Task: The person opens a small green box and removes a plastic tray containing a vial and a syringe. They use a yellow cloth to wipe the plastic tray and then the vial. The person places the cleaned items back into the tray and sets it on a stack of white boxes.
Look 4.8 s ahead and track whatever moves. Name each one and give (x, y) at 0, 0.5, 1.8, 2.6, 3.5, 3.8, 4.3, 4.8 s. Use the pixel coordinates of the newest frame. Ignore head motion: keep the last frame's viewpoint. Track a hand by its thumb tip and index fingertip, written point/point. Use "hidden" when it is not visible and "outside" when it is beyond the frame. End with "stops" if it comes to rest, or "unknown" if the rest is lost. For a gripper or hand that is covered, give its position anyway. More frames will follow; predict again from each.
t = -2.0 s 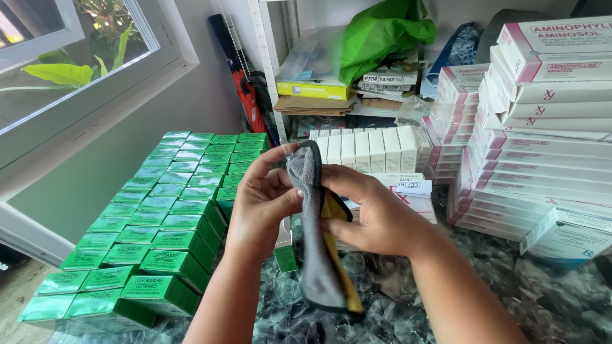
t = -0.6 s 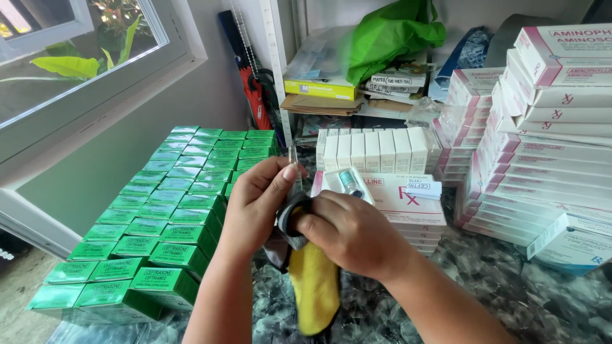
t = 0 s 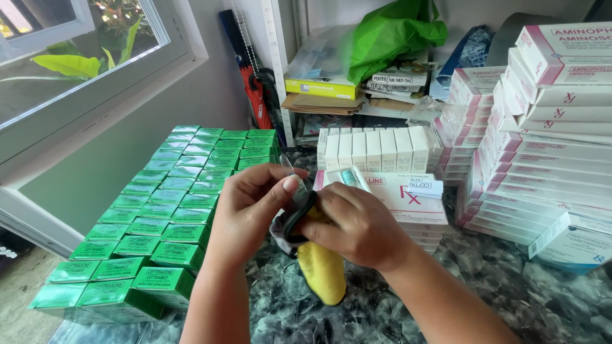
yellow and gray cloth: (311, 247) (309, 256) (328, 246) (303, 234) (358, 227) (359, 230) (358, 224) (339, 234)
small glass ampoule with teal label: (296, 183) (290, 174) hidden (291, 169) hidden hidden hidden (321, 194)
left hand: (293, 180)/(301, 177) (283, 172)/(300, 164) (317, 179)/(331, 160) (281, 161)/(297, 152) (326, 186)/(335, 185) (320, 185)/(337, 168) (327, 181)/(333, 171) (312, 180)/(324, 165)
right hand: (310, 232)/(304, 228) (314, 218)/(314, 200) (341, 179)/(329, 157) (308, 215)/(313, 187) (351, 166)/(346, 161) (339, 198)/(334, 176) (348, 163)/(347, 159) (340, 185)/(325, 167)

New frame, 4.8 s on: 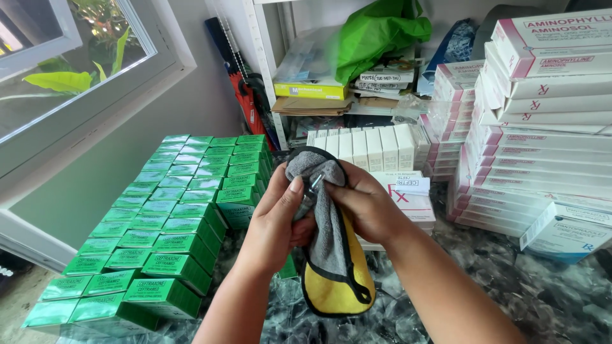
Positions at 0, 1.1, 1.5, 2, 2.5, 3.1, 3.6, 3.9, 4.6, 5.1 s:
yellow and gray cloth: (330, 234) (338, 231) (328, 234) (325, 236) (346, 234) (366, 207) (332, 220) (398, 158) (280, 197) (303, 191)
small glass ampoule with teal label: (309, 196) (311, 188) (311, 185) hidden hidden hidden hidden (280, 177) hidden hidden
left hand: (299, 182)/(311, 166) (315, 193)/(307, 165) (309, 185)/(307, 162) (305, 189)/(329, 182) (328, 207)/(323, 165) (388, 257)/(345, 167) (266, 163)/(281, 153) (268, 156)/(288, 165) (234, 168)/(246, 153) (277, 181)/(294, 169)
right hand: (329, 185)/(314, 168) (323, 181)/(327, 174) (330, 179)/(326, 164) (317, 200)/(324, 189) (345, 161)/(337, 185) (383, 140)/(364, 154) (362, 163)/(323, 172) (452, 119)/(426, 103) (291, 237)/(284, 213) (304, 206)/(300, 157)

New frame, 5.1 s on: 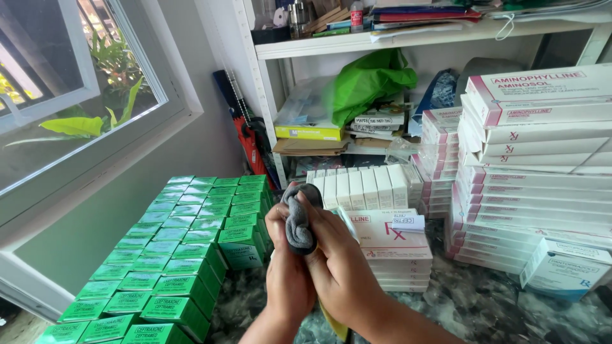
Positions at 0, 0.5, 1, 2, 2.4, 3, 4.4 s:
yellow and gray cloth: (304, 229) (284, 240) (325, 246) (328, 242) (331, 241) (331, 249) (333, 259)
small glass ampoule with teal label: hidden hidden hidden hidden hidden (315, 206) (330, 213)
left hand: (280, 221)/(295, 209) (234, 207)/(266, 182) (291, 208)/(297, 177) (303, 229)/(310, 206) (326, 229)/(316, 197) (303, 219)/(319, 202) (301, 228)/(322, 209)
right hand: (305, 243)/(301, 198) (278, 283)/(268, 236) (317, 223)/(314, 181) (327, 216)/(339, 165) (333, 196)/(336, 186) (349, 209)/(335, 187) (357, 189)/(354, 195)

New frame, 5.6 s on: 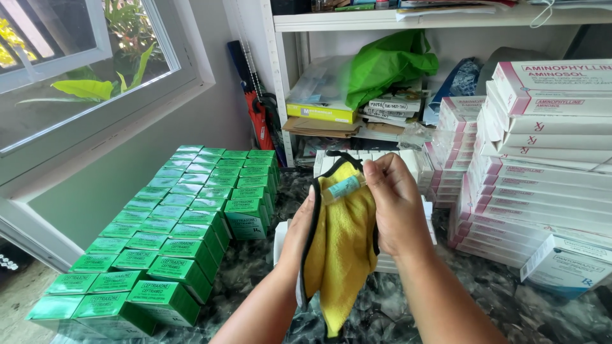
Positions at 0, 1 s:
left hand: (310, 190)/(339, 186) (317, 191)/(338, 199)
right hand: (371, 164)/(372, 177) (358, 180)/(355, 175)

